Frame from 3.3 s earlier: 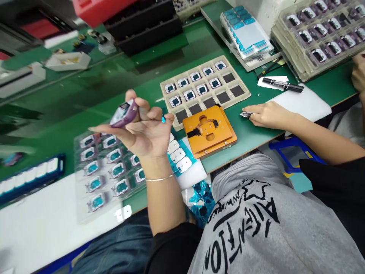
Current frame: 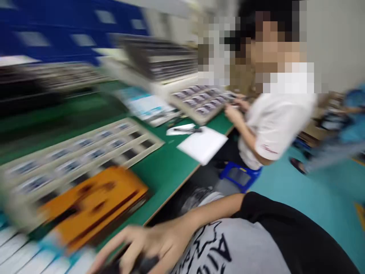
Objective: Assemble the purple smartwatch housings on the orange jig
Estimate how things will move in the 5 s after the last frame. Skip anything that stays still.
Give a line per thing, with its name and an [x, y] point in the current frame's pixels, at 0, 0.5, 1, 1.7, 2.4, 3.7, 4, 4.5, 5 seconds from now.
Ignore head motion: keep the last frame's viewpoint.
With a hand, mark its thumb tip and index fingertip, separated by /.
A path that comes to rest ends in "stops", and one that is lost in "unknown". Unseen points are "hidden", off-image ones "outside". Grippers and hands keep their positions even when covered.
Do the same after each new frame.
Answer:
black watch screen: hidden hidden hidden hidden outside [83, 205] [85, 205] [78, 205] [84, 205]
right hand: outside/[103, 253] outside [134, 198]/[130, 201] [73, 190]/[85, 191] [34, 207]/outside [84, 204]/[57, 209] [89, 211]/[83, 207] [65, 155]/[76, 154] [118, 148]/[113, 149]

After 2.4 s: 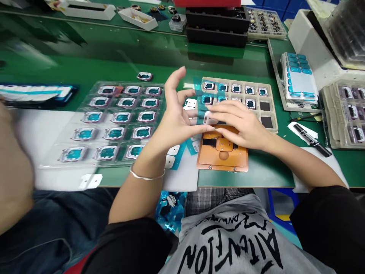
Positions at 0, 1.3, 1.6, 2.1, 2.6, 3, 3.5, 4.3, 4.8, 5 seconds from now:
purple smartwatch housing: [250, 104] [250, 104] [250, 104] [250, 104] [252, 106] [241, 137] [238, 138] [225, 143] [225, 143] [224, 133]
blue film strip of watch screens: [200, 107] [175, 135] [182, 116] stops
black watch screen: [210, 118] [224, 143] [224, 144] [225, 144] [225, 144] [226, 143] [225, 145] hidden hidden hidden
left hand: [215, 126]/[191, 71] [178, 110]/[178, 97] [219, 129]/[217, 131] [215, 173]/[233, 148] [213, 165]/[230, 147] [217, 170]/[233, 146] [220, 156]/[223, 145] [211, 138]/[212, 140] [212, 135]/[212, 137] [215, 147]/[221, 122]
right hand: [218, 128]/[206, 120] [225, 143]/[217, 133] [222, 148]/[222, 142] [245, 102]/[247, 104] [251, 110]/[249, 108] [238, 128]/[232, 134] [238, 142]/[234, 137] [224, 150]/[219, 143] [224, 150]/[223, 143] [221, 145]/[224, 129]

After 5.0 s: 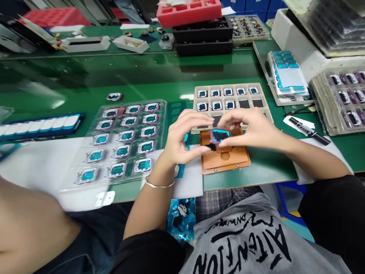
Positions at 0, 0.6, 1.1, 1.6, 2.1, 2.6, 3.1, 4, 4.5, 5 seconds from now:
purple smartwatch housing: [220, 136] [213, 134] [218, 138] [202, 128] [182, 121] [167, 80] [165, 87] stops
blue film strip of watch screens: [177, 111] [177, 111] [177, 111] [177, 111] [177, 111] [177, 111] [177, 111] [203, 107] [219, 110] [177, 109]
black watch screen: hidden hidden hidden hidden hidden hidden hidden [205, 97] [223, 109] [228, 134]
white backing liner: hidden [214, 135] [220, 139] [225, 122] [253, 145] stops
left hand: [212, 150]/[215, 127] [220, 155]/[213, 119] [221, 155]/[219, 123] [208, 148]/[203, 118] [165, 126]/[186, 111] [166, 77]/[163, 88] [180, 101]/[172, 93] [198, 118]/[181, 98] [221, 126]/[215, 117] [173, 117]/[165, 99]
right hand: [219, 148]/[219, 132] [219, 133]/[220, 124] [216, 137]/[218, 134] [230, 119]/[238, 119] [260, 137]/[257, 141] [256, 141]/[253, 140] [254, 142]/[250, 140] [226, 118]/[221, 111] [223, 125]/[219, 113] [225, 133]/[220, 122]

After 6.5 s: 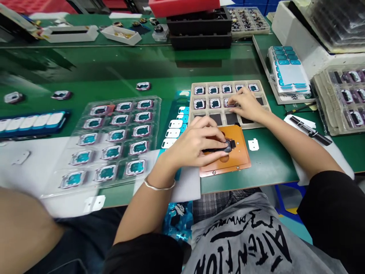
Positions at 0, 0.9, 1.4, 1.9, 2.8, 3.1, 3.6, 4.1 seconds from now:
purple smartwatch housing: [229, 103] [230, 138] [222, 145] [239, 121] [222, 145] [223, 146] [214, 122] [208, 132]
white backing liner: hidden hidden hidden hidden hidden hidden [217, 128] [209, 133]
left hand: [227, 154]/[227, 148] [211, 120]/[208, 131] [211, 120]/[208, 131] [226, 159]/[224, 156] [203, 116]/[205, 135] [202, 115]/[205, 134] [201, 158]/[205, 108] [220, 166]/[207, 114]
right hand: [231, 109]/[227, 107] [227, 147]/[230, 137] [224, 152]/[219, 145] [238, 130]/[236, 125] [225, 153]/[220, 144] [224, 153]/[218, 141] [220, 134]/[218, 117] [214, 132]/[219, 126]

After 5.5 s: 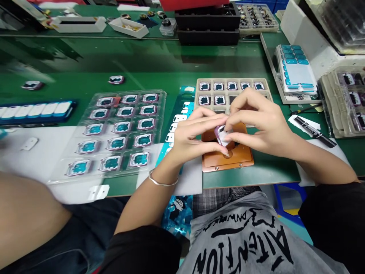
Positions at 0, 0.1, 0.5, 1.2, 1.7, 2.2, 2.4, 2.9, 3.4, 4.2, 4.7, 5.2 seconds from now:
purple smartwatch housing: [223, 135] [223, 133] [190, 122] hidden [209, 125] [204, 130] [184, 114] [158, 74] [163, 80] stops
blue film strip of watch screens: [176, 126] [176, 126] [176, 126] [176, 126] [176, 126] [176, 126] [176, 126] [176, 126] [176, 149] [179, 118] [205, 126] [211, 131]
black watch screen: hidden hidden hidden hidden hidden hidden hidden hidden hidden [190, 106] [209, 114] [218, 120]
white backing liner: [225, 136] [228, 138] [256, 132] [256, 141] stops
left hand: [231, 156]/[231, 119] [231, 155]/[230, 119] [173, 134]/[207, 97] [158, 113]/[216, 97] [207, 136]/[211, 105] [211, 128]/[206, 97] [206, 121]/[198, 89] [157, 83]/[143, 83] [191, 120]/[176, 106] [206, 113]/[187, 82] [218, 132]/[199, 85] [222, 131]/[214, 114]
right hand: [223, 129]/[224, 134] [223, 128]/[230, 137] [256, 133]/[256, 131] [260, 140]/[260, 138] [259, 136]/[261, 138] [212, 144]/[222, 123] [217, 118]/[223, 104] [173, 80]/[176, 77] [197, 87]/[195, 89] [224, 114]/[216, 115] [215, 127]/[210, 114] [216, 130]/[212, 109]

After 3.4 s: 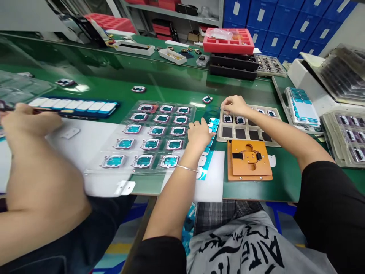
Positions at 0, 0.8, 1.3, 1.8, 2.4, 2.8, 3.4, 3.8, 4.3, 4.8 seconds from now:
purple smartwatch housing: [240, 120] [240, 120] [240, 120] [240, 120] [240, 120] [240, 120] [240, 120] [240, 120] [241, 121] [259, 154]
blue film strip of watch screens: [204, 156] [232, 131] [255, 139] [254, 143] [258, 137] [256, 136] [208, 144] [202, 144] [201, 153] [201, 153]
black watch screen: hidden [226, 123] [245, 131] [249, 136] [255, 131] [265, 121] [248, 156] stops
left hand: [213, 133]/[203, 120] [237, 130]/[226, 105] [249, 145]/[238, 109] [253, 145]/[243, 131] [252, 139]/[245, 133] [248, 137]/[243, 132] [209, 134]/[205, 121] [201, 143]/[202, 137] [221, 132]/[223, 128] [234, 133]/[235, 134]
right hand: [224, 108]/[222, 109] [256, 133]/[250, 132] [248, 142]/[244, 131] [246, 144]/[243, 128] [253, 138]/[247, 127] [263, 121]/[259, 119] [248, 155]/[247, 152] [247, 140]/[249, 141] [242, 124]/[241, 122] [254, 148]/[249, 149]

